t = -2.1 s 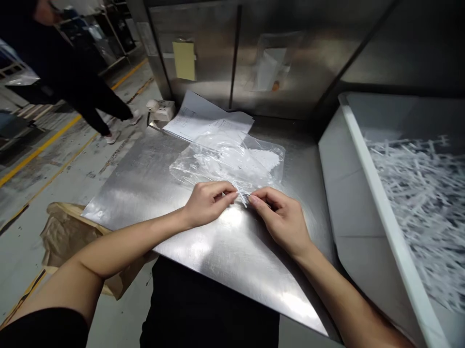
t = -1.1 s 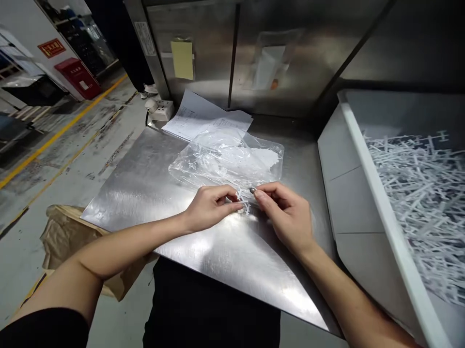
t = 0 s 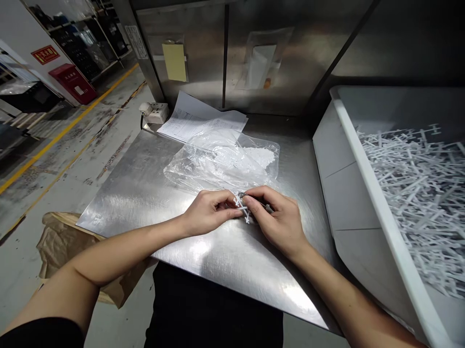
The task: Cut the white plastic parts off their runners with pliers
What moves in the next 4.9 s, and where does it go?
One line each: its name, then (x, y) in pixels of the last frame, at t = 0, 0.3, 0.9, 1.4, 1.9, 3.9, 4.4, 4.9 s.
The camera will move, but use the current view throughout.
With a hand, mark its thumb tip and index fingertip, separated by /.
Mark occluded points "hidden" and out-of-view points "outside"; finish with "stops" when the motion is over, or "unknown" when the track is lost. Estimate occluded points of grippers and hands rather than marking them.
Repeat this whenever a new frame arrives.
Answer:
small metal cutting pliers: (248, 197) (247, 197) (242, 200) (242, 198) (243, 198) (231, 195) (228, 195) (229, 199)
right hand: (246, 196)/(244, 200) (246, 195)/(246, 204) (245, 198)/(244, 204) (243, 198)/(243, 205) (243, 195)/(243, 205) (222, 201)/(224, 193) (219, 200)/(221, 191) (223, 203)/(223, 198)

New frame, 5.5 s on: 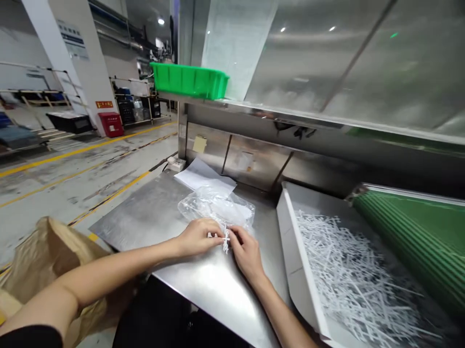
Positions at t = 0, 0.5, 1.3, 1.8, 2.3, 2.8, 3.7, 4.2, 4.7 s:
right hand: (230, 231)/(226, 231) (235, 230)/(233, 231) (231, 234)/(229, 233) (230, 234)/(228, 233) (230, 234)/(228, 238) (229, 234)/(228, 237) (227, 237)/(226, 239) (228, 237)/(226, 239) (230, 231)/(230, 241)

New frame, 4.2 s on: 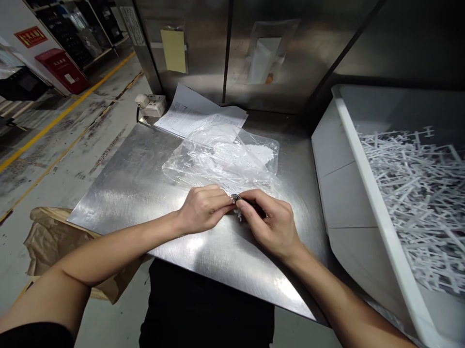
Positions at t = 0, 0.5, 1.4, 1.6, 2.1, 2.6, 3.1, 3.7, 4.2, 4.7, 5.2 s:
small metal cutting pliers: (238, 198) (242, 194) (242, 195) (240, 195) (241, 195) (238, 198) (238, 198) (241, 196) stops
white plastic runner: (236, 208) (239, 204) (230, 191) (230, 190) (231, 191) (229, 191) (229, 192) (232, 196) (237, 201) (238, 204) (239, 206)
left hand: (235, 204)/(232, 209) (237, 206)/(235, 207) (228, 188)/(227, 197) (228, 189)/(227, 199) (228, 190)/(227, 201) (228, 190)/(225, 201) (227, 191)/(225, 201) (227, 193)/(226, 199) (235, 202)/(233, 208) (235, 205)/(232, 211) (235, 206)/(231, 212)
right hand: (241, 201)/(238, 204) (243, 192)/(244, 202) (242, 196)/(243, 202) (241, 196)/(241, 202) (242, 195)/(242, 202) (241, 199)/(241, 205) (240, 201)/(240, 207) (243, 194)/(244, 205) (248, 192)/(247, 199) (246, 193)/(245, 199) (245, 195)/(244, 200)

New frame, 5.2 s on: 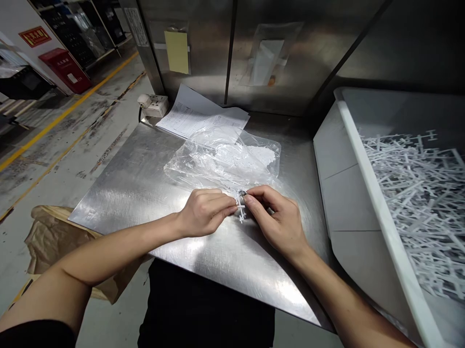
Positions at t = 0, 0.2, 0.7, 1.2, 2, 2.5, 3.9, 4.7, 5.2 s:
white plastic runner: (240, 207) (241, 207) (241, 207) (239, 208) (240, 208) (238, 205) (233, 194) stops
left hand: (236, 207)/(232, 213) (238, 209)/(233, 214) (239, 209)/(234, 212) (237, 208)/(231, 213) (238, 209)/(231, 213) (235, 204)/(232, 208) (232, 192)/(229, 204) stops

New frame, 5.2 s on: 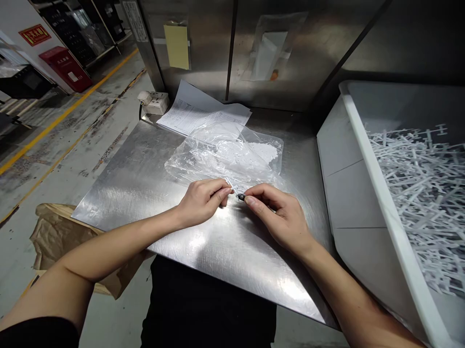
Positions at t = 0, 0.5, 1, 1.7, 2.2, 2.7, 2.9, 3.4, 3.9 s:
small metal cutting pliers: (243, 197) (242, 196) (253, 186) (252, 189) (246, 189) (241, 189) (239, 188) (229, 188) (228, 186)
white plastic runner: (232, 189) (232, 191) (233, 192) (157, 222) hidden hidden hidden hidden hidden
left hand: (231, 189)/(227, 201) (231, 191)/(228, 201) (234, 193)/(233, 200) (155, 222)/(155, 220) (72, 252)/(69, 253) unknown
right hand: (245, 197)/(244, 202) (244, 194)/(245, 204) (258, 184)/(256, 194) (256, 193)/(254, 191) unknown

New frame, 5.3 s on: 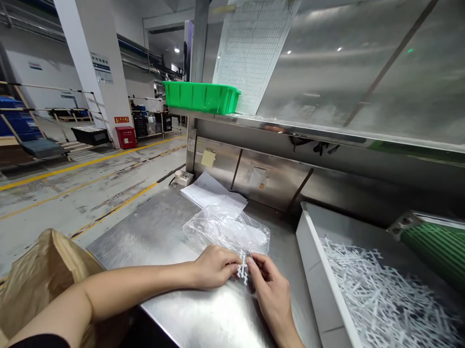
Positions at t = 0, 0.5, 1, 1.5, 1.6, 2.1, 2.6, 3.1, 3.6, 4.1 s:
small metal cutting pliers: (249, 255) (246, 259) (244, 263) (245, 263) (244, 263) (244, 263) (243, 264) stops
white plastic runner: (242, 266) (239, 275) (237, 272) (238, 272) (238, 273) (238, 273) (240, 276) stops
left hand: (236, 267)/(240, 272) (234, 272)/(232, 280) (235, 269)/(230, 278) (235, 270)/(227, 279) (235, 271)/(227, 279) (236, 273)/(229, 281) (237, 274)/(230, 281) (236, 273)/(232, 281) (235, 273)/(231, 281) (236, 277)/(230, 282)
right hand: (248, 258)/(247, 259) (245, 261)/(244, 261) (244, 266)/(244, 268) (245, 265)/(244, 267) (244, 265)/(243, 267) (244, 265)/(243, 267) (244, 263)/(242, 270) (245, 265)/(244, 271) (243, 268)/(241, 271) (242, 263)/(242, 275)

